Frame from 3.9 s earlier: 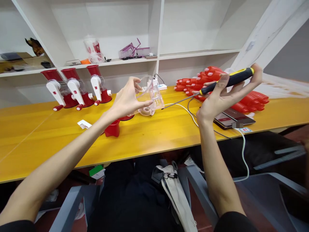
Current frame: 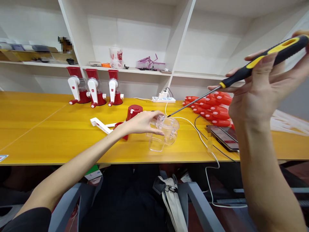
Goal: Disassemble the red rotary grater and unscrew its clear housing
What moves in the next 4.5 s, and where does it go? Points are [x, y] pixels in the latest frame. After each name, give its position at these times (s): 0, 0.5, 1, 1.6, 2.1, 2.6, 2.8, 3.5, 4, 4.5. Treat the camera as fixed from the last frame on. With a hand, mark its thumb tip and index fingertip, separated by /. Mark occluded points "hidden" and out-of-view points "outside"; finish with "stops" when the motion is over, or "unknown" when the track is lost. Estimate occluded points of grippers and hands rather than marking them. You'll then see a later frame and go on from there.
black and yellow screwdriver: [226, 83] [212, 78] [196, 73] [190, 72] [190, 71] [191, 71] [188, 72] [222, 86] [217, 121] [217, 118]
left hand: [164, 135]/[166, 117] [165, 132]/[165, 115] [161, 138]/[154, 115] [162, 140]/[152, 116] [161, 140]/[152, 118] [162, 140]/[152, 117] [162, 140]/[152, 117] [163, 135]/[158, 109] [167, 137]/[166, 116] [160, 132]/[162, 114]

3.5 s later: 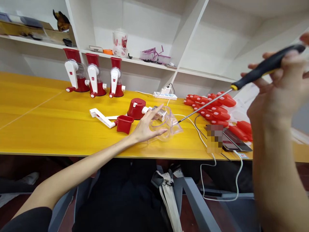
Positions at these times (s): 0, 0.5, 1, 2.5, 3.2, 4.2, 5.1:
black and yellow screwdriver: [238, 85] [220, 121] [220, 119] [224, 111] [225, 112] [221, 114] [258, 92]
clear plastic grater housing: [166, 124] [165, 131] [163, 129] [161, 131] [162, 132] [162, 132] [169, 124]
left hand: [168, 131]/[165, 105] [171, 133]/[171, 112] [166, 128]/[167, 110] [164, 125]/[166, 115] [163, 125]/[166, 116] [164, 126]/[166, 115] [166, 130]/[157, 114]
right hand: [287, 59]/[300, 38] [234, 109]/[241, 106] [249, 106]/[242, 104] [252, 108]/[249, 105] [258, 107]/[251, 102] [240, 105]/[241, 106] outside

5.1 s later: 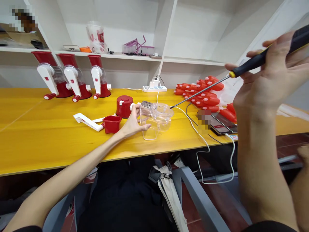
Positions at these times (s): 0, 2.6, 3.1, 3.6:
black and yellow screwdriver: [236, 72] hidden hidden [193, 51]
left hand: [153, 126]/[143, 110] [151, 132]/[148, 111] [151, 131]/[147, 111] [152, 128]/[147, 108]

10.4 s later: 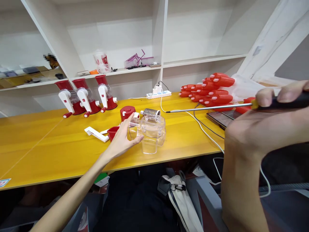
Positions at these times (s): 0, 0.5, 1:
left hand: [144, 136]/[137, 114] [159, 137]/[154, 110] [157, 139]/[154, 115]

